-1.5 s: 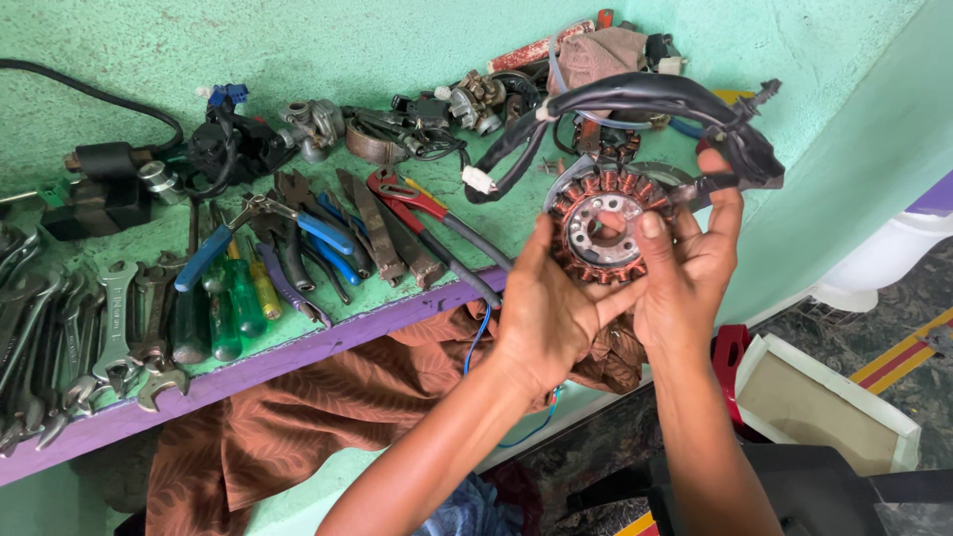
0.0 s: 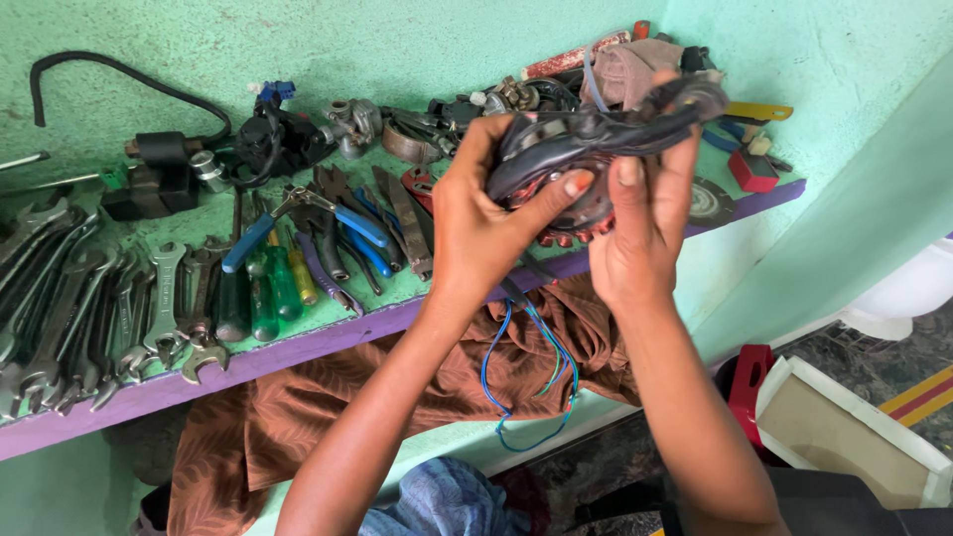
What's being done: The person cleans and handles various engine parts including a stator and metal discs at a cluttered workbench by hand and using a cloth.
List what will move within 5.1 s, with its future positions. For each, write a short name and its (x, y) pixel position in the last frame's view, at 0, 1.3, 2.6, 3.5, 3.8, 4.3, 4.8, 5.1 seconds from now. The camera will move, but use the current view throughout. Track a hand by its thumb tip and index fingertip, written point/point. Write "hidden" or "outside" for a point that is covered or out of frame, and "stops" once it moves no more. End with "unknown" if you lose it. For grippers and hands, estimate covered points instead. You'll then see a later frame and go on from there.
large copper stator with black cable harness: (563, 186) (486, 164) (730, 316) (725, 333) (794, 363) (809, 367) (769, 364) (741, 360)
left hand: (590, 181)/(538, 120) (486, 166)/(430, 137) (729, 332)/(595, 182) (743, 335)/(660, 260) (748, 365)/(676, 263) (730, 382)/(692, 340) (738, 402)/(671, 331) (745, 422)/(704, 329)
right hand: (637, 164)/(676, 100) (593, 59)/(626, 0) (870, 261)/(837, 227) (783, 347)/(868, 287) (860, 353)/(932, 310) (888, 366)/(929, 324) (860, 371)/(875, 336) (826, 375)/(834, 332)

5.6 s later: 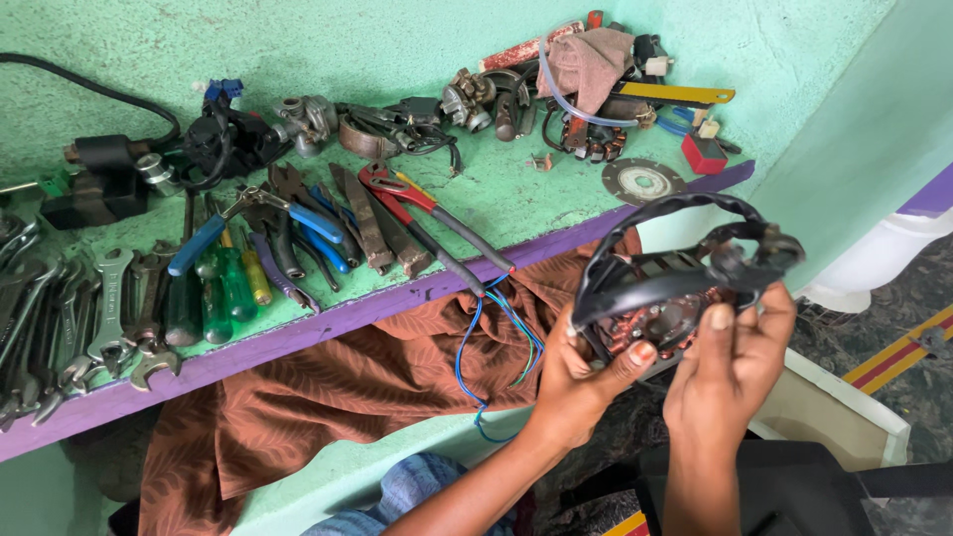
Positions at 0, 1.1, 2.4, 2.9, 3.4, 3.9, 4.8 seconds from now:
large copper stator with black cable harness: (658, 310) (642, 328) (541, 313) (488, 280) (485, 244) (501, 142) (415, 63)
left hand: (656, 353)/(629, 302) (627, 379)/(604, 315) (514, 358)/(477, 316) (460, 314)/(432, 278) (461, 279)/(414, 248) (473, 194)/(432, 159) (390, 85)/(354, 109)
right hand: (717, 308)/(757, 275) (645, 359)/(733, 320) (566, 349)/(635, 296) (530, 315)/(597, 243) (536, 272)/(583, 226) (543, 173)/(606, 124) (424, 55)/(440, 23)

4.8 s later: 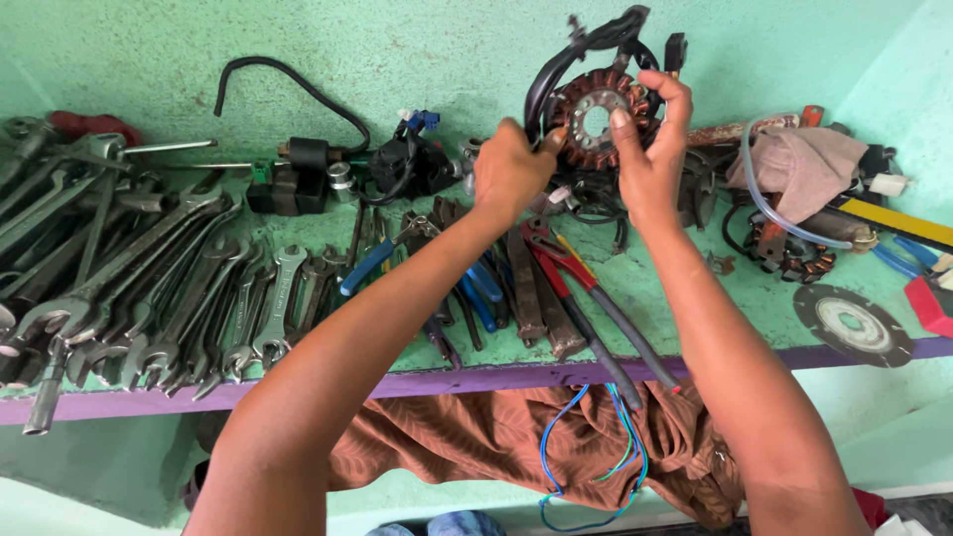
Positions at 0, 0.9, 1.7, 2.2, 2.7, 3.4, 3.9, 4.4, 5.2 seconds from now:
large copper stator with black cable harness: (602, 119) (563, 149) stops
small dark stator ring with copper coils: (789, 250) (789, 250) (789, 250) (789, 250) (789, 250) (782, 241) (769, 240) (768, 242) (756, 271)
left hand: (562, 132)/(516, 145) (554, 144)/(514, 95) (565, 213)/(559, 120) (570, 200)/(570, 131) (623, 218)/(645, 157) (722, 324)/(714, 267) (708, 332)/(705, 288) (707, 319)/(702, 278) (705, 322)/(693, 278)
right hand: (613, 113)/(641, 83) (602, 185)/(606, 131) (628, 172)/(614, 133) (661, 150)/(666, 125) (698, 145)/(688, 140) (807, 236)/(804, 227) (763, 262)/(783, 241) (754, 268)/(779, 231) (740, 262)/(763, 270)

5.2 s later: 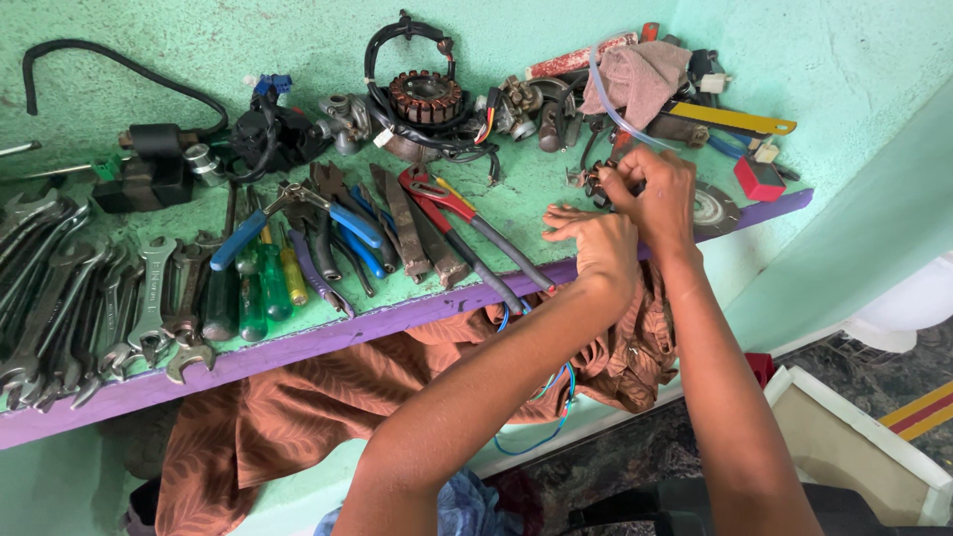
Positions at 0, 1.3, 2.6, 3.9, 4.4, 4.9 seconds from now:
small dark stator ring with copper coils: (614, 182) (594, 205) (563, 210) (512, 197) (507, 195) (499, 181)
left hand: (588, 240)/(571, 203) (594, 292)/(585, 262) (562, 289)/(547, 268) (557, 286)/(538, 258) (557, 285)/(534, 255) (561, 284)/(542, 250)
right hand: (603, 178)/(623, 181) (579, 193)/(599, 198) (589, 247)/(581, 207) (567, 226)/(547, 205) (566, 241)/(541, 208) (557, 239)/(531, 195)

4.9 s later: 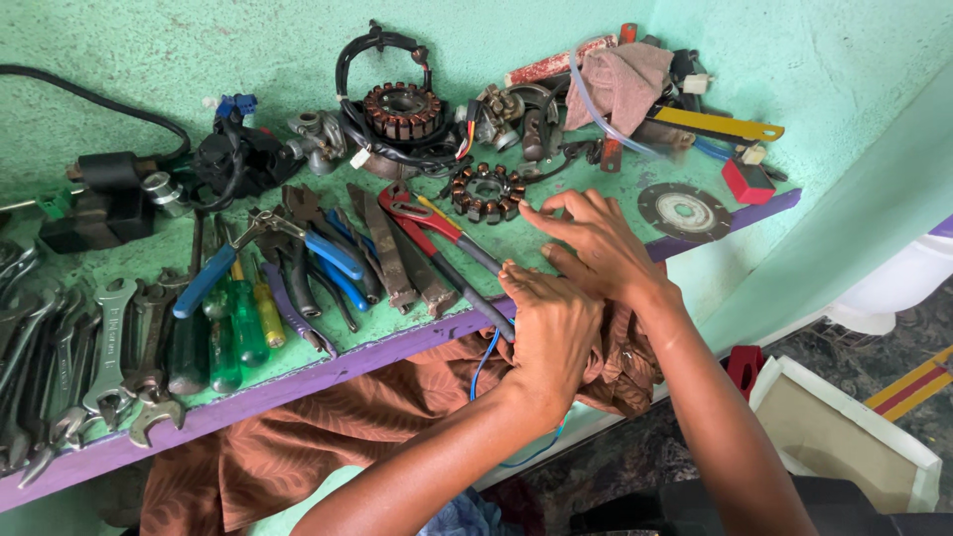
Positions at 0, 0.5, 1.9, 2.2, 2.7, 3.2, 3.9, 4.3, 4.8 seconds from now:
flat metal disc with dark rim: (683, 211) (683, 211) (683, 211) (683, 211) (691, 210) (688, 215) (640, 223) (592, 227) (569, 236)
left hand: (558, 302)/(537, 266) (556, 304)/(535, 268) (530, 311)/(526, 310) (567, 282)/(556, 247) (612, 233)/(607, 221) (618, 218)/(616, 212) (642, 292)/(611, 236) (650, 332)/(621, 243) (607, 329)/(590, 252)
right hand: (552, 254)/(523, 208) (549, 254)/(523, 205) (552, 257)/(537, 227) (590, 258)/(577, 236) (682, 259)/(679, 232) (709, 247)/(699, 217) (675, 268)/(650, 225) (609, 268)/(605, 227) (619, 285)/(614, 223)

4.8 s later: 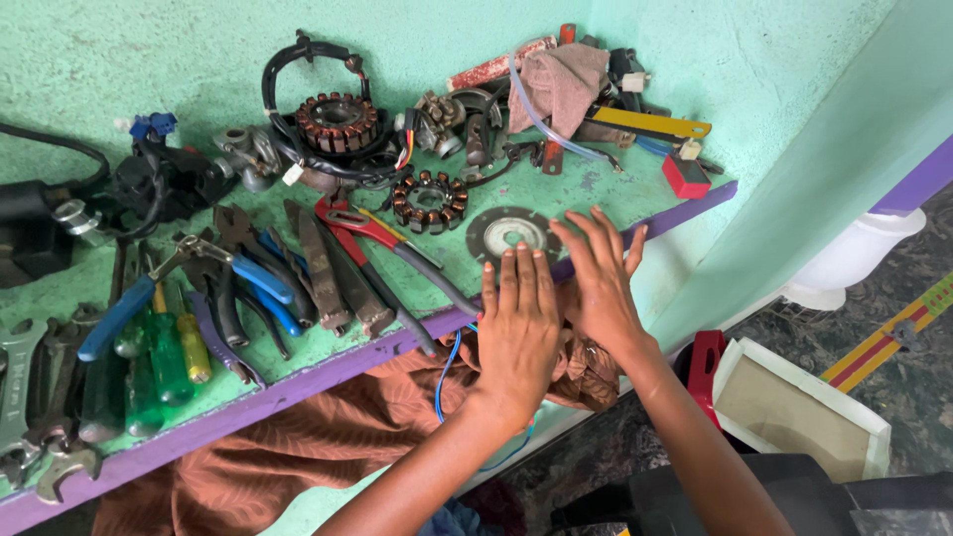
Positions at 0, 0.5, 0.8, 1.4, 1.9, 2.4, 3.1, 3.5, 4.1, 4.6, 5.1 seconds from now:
small metal clip: hidden (473, 174) (473, 174) (473, 174) (473, 174) (473, 174) (467, 165) (481, 210) (480, 219) stops
left hand: (557, 329)/(534, 253) (560, 286)/(551, 233) (567, 273)/(550, 230) (553, 259)/(539, 234) (549, 265)/(543, 247) (556, 266)/(541, 245) (551, 255)/(541, 241) (550, 256)/(540, 242) (549, 259)/(541, 242) (548, 261)/(539, 241) (546, 259)/(535, 235)
right hand: (567, 284)/(555, 222) (557, 274)/(559, 218) (600, 262)/(574, 221) (546, 172)/(532, 164) (528, 185)/(517, 176) (521, 190)/(500, 177) (481, 165)/(474, 162) (501, 198)/(492, 200) (500, 182)/(490, 184) (498, 167)/(492, 157) (477, 162)/(486, 113)

